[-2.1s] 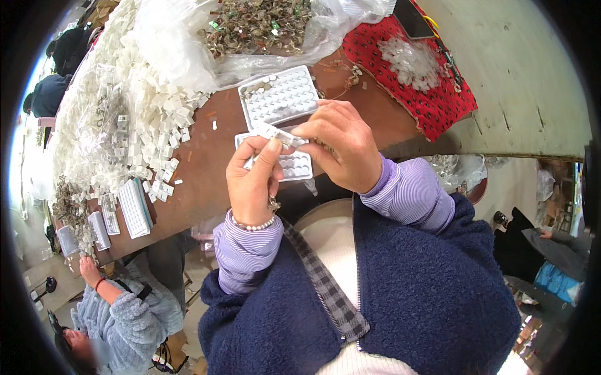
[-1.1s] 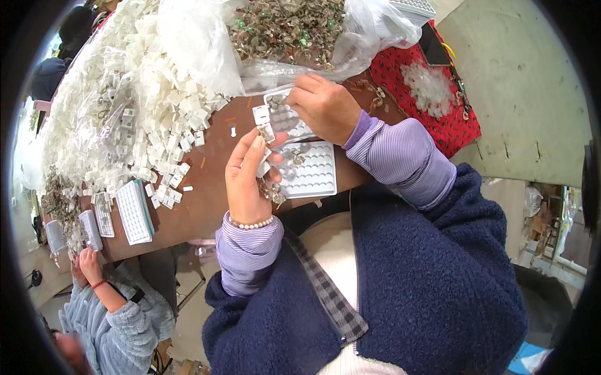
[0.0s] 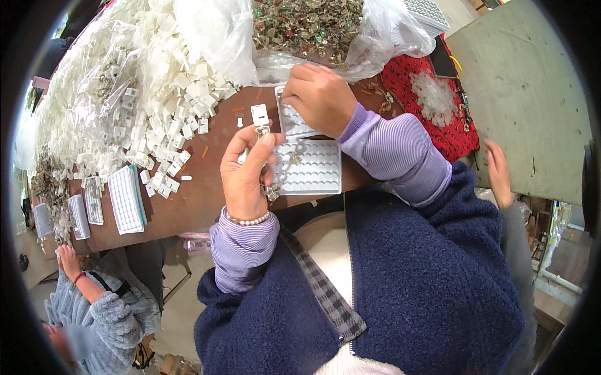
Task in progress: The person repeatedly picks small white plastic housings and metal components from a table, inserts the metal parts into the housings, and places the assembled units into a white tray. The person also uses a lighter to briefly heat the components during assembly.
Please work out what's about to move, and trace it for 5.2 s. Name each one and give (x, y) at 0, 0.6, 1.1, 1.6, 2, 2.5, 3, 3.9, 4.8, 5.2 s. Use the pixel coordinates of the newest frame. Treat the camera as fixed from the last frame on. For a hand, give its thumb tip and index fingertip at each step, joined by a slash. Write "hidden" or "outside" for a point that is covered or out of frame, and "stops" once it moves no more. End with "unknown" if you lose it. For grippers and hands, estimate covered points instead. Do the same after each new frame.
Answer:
white plastic battery housing: (260, 119) (314, 141) (315, 141) (326, 141) (311, 134) (351, 157) (346, 155) (358, 150) (346, 149) (374, 152)
left hand: (267, 136)/(267, 127) (308, 153)/(306, 141) (316, 161)/(314, 148) (325, 162)/(326, 151) (306, 154)/(307, 142) (341, 164)/(344, 155) (336, 152)/(340, 157) (354, 154)/(356, 142) (344, 152)/(346, 139) (372, 161)/(370, 146)
right hand: (288, 100)/(291, 96) (317, 149)/(322, 147) (322, 150)/(331, 145) (333, 154)/(338, 148) (326, 153)/(326, 148) (365, 148)/(375, 146) (353, 167)/(367, 166) (467, 94)/(469, 88) (394, 115)/(397, 114) (387, 150)/(380, 147)

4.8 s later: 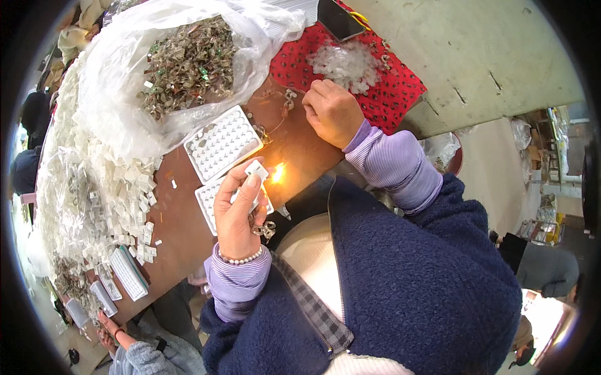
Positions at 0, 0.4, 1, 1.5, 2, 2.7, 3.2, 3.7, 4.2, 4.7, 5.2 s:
white plastic battery housing: (256, 171) (281, 162) (266, 181) (224, 184) (240, 208) hidden hidden hidden hidden hidden hidden
white plastic battery housing: hidden hidden hidden hidden hidden hidden hidden hidden hidden (180, 194) (216, 198)
small circuit board with coiled LED wire: hidden hidden hidden (264, 130) (264, 130) (240, 175) (244, 182) (232, 188) (233, 205) (210, 209) (230, 205)
left hand: (252, 176)/(255, 160) (281, 172)/(277, 157) (259, 184)/(263, 167) (202, 180)/(232, 174) (222, 178)/(238, 172) (237, 183)/(231, 174) (241, 187)/(224, 174) (141, 173)/(131, 180) (144, 197)/(141, 200) (182, 207)/(180, 200) (230, 209)/(214, 205)
right hand: (309, 106)/(311, 104) (293, 153)/(286, 153) (282, 179)/(289, 177) (281, 133)/(274, 123) (290, 104)/(296, 94) (253, 187)/(249, 162) (256, 184)/(254, 179) (242, 186)/(241, 184) (245, 198)/(240, 196) (222, 210)/(221, 209) (241, 207)/(244, 203)

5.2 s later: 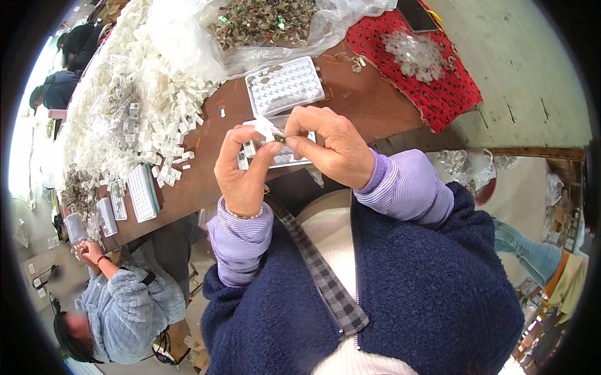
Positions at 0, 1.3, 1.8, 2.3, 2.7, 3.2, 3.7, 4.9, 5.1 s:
white plastic battery housing: (267, 129) (299, 141) (275, 136) (284, 134) (269, 133) (282, 126) (240, 93) (234, 94) (240, 91)
small circuit board with coiled LED wire: (280, 139) hidden (291, 142) (299, 139) (280, 140) (292, 131) (247, 102) (238, 104) (244, 101)
left hand: (278, 144)/(263, 136) (308, 159)/(292, 152) (280, 142)/(281, 142) (293, 142)/(283, 148) (276, 140)/(271, 144) (282, 131)/(285, 134) (238, 106)/(245, 99) (236, 105)/(244, 98) (246, 106)/(248, 98)
right hand: (291, 143)/(295, 140) (322, 164)/(325, 159) (312, 146)/(315, 140) (310, 145)/(315, 143) (301, 154)/(306, 151) (309, 134)/(313, 128) (283, 67)/(282, 64) (271, 80)/(265, 76) (271, 87)/(266, 82)

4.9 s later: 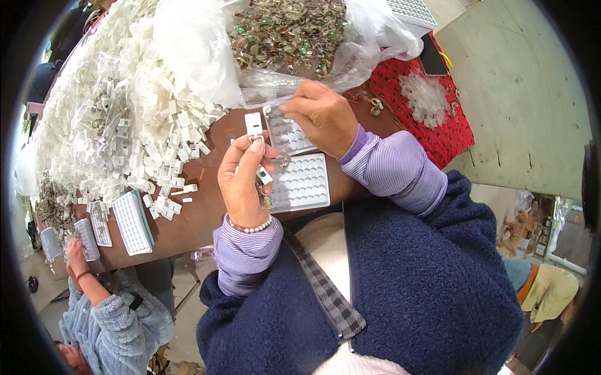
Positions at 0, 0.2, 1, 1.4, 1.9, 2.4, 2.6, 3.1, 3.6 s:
white plastic battery housing: (254, 128) (259, 124) (334, 148) (335, 156) (361, 148) (339, 140) (348, 145) (353, 147) (346, 168)
small circuit board with coiled LED wire: (256, 139) (262, 136) (331, 157) (333, 160) hidden hidden hidden hidden hidden
left hand: (258, 142)/(264, 133) (268, 143)/(267, 133) (328, 164)/(330, 155) (331, 165)/(330, 157) (352, 147)/(353, 150) (336, 144)/(337, 129) (343, 149)/(345, 133) (349, 152)/(350, 136) (338, 166)/(342, 167)
right hand: (292, 113)/(286, 109) (289, 121)/(286, 116) (349, 146)/(351, 130) (349, 159)/(358, 151) (379, 153)/(389, 145) (394, 71)/(396, 69) (393, 72)/(395, 71) (381, 113)/(379, 113) (355, 169)/(363, 165)

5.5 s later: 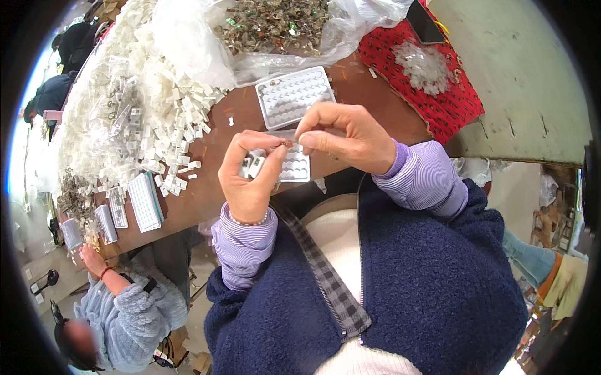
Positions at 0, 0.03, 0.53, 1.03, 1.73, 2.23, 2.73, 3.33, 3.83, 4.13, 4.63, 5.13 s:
white plastic battery housing: hidden hidden hidden hidden (222, 113) (265, 140) (283, 142) (280, 146) (291, 134) (252, 117) (241, 114) (269, 114)
small circuit board with coiled LED wire: (287, 144) (290, 144) (308, 135) (310, 143) (289, 143) (288, 142) (296, 153) (289, 152) (300, 143) (262, 126) (253, 121) (274, 126)
left hand: (283, 152)/(277, 146) (283, 151)/(278, 146) (303, 145)/(293, 130) (125, 79)/(106, 82) (226, 131)/(220, 127) (262, 147)/(266, 142) (289, 159)/(283, 147) (292, 163)/(282, 159) (292, 145)/(293, 144) (248, 129)/(255, 120) (236, 124)/(244, 113) (278, 134)/(271, 113)
right hand: (305, 140)/(305, 140) (302, 144)/(303, 145) (311, 139)/(313, 131) (317, 146)/(314, 139) (301, 143)/(300, 141) (298, 150)/(299, 146) (307, 158)/(312, 159) (306, 160)/(305, 154) (317, 148)/(320, 142) (289, 112)/(283, 104) (281, 81)/(281, 81) (281, 124)/(275, 117)

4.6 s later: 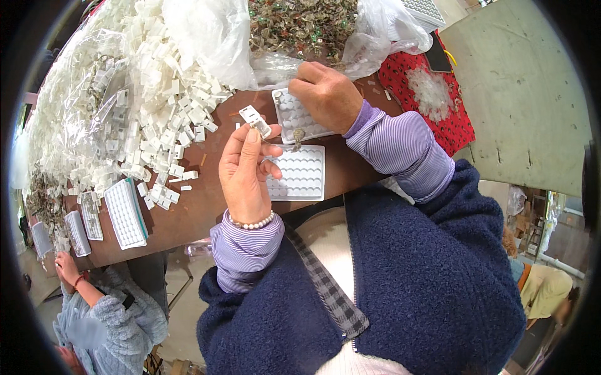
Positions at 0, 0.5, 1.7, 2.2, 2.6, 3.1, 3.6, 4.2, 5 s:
white plastic battery housing: (254, 121) (290, 127) (287, 127) (322, 136) (320, 135) (335, 139) (335, 146) (352, 160) (348, 130)
small circuit board with coiled LED wire: (262, 129) (291, 140) (287, 140) (326, 151) (324, 150) (332, 151) (330, 160) hidden hidden
left hand: (249, 133)/(256, 120) (300, 150)/(291, 126) (286, 146)/(283, 132) (327, 159)/(314, 136) (319, 158)/(313, 140) (332, 160)/(328, 141) (328, 167)/(328, 154) (338, 161)/(341, 156) (344, 126)/(345, 126)
right hand: (298, 89)/(299, 90) (310, 142)/(310, 135) (307, 155)/(305, 144) (343, 156)/(347, 148) (342, 157)/(351, 153) (348, 160)/(352, 150) (342, 162)/(348, 153) (366, 159)/(375, 159) (381, 130)/(386, 123)

